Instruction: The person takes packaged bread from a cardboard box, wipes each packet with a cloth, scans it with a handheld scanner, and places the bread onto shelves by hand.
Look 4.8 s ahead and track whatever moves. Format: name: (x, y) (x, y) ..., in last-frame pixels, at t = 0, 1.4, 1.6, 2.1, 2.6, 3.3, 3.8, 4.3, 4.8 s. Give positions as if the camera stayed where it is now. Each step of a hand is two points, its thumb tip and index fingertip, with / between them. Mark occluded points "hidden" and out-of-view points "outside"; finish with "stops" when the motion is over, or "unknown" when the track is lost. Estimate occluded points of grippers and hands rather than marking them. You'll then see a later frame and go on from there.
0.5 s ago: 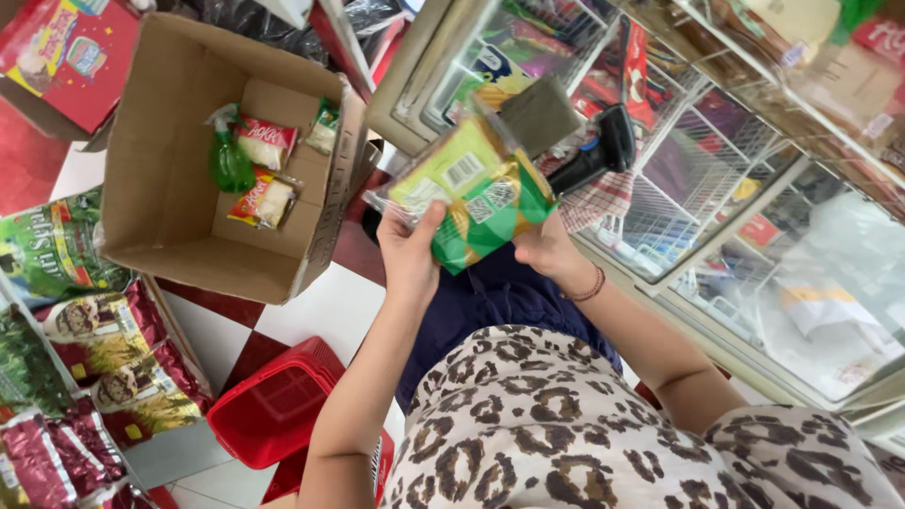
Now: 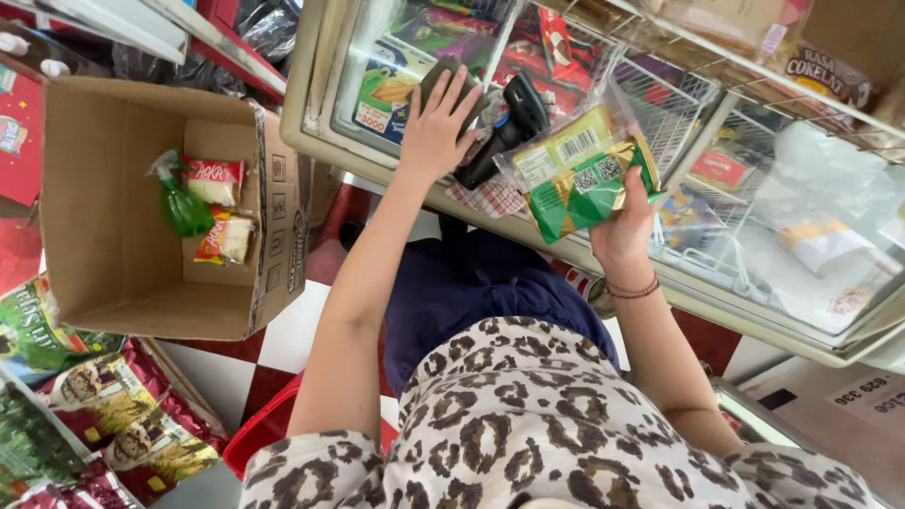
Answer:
green Aoka bread packet: (583, 170) (532, 160) (537, 110) (499, 132) (479, 126) (429, 118) (588, 157) (637, 208) (627, 206)
olive-green wiping cloth pad: (450, 93) (499, 119) (506, 211) (417, 197) (457, 262) (427, 197) (448, 148) (494, 90) (494, 90)
black handheld barcode scanner: (512, 124) (512, 124) (512, 124) (512, 124) (512, 124) (512, 124) (512, 124) (530, 131) (478, 80)
left hand: (472, 119)/(482, 80) (496, 159)/(496, 112) (501, 229)/(528, 222) (466, 204)/(421, 157) (458, 260)/(468, 227) (485, 215)/(488, 178) (432, 177)/(454, 148) (508, 158)/(503, 113) (468, 124)/(462, 76)
right hand: (634, 166)/(625, 139) (577, 129)/(527, 87) (646, 99)/(600, 31) (580, 101)/(545, 62) (532, 98)/(497, 85) (511, 127)/(456, 105) (687, 156)/(642, 119) (722, 222)/(685, 181) (699, 215)/(669, 180)

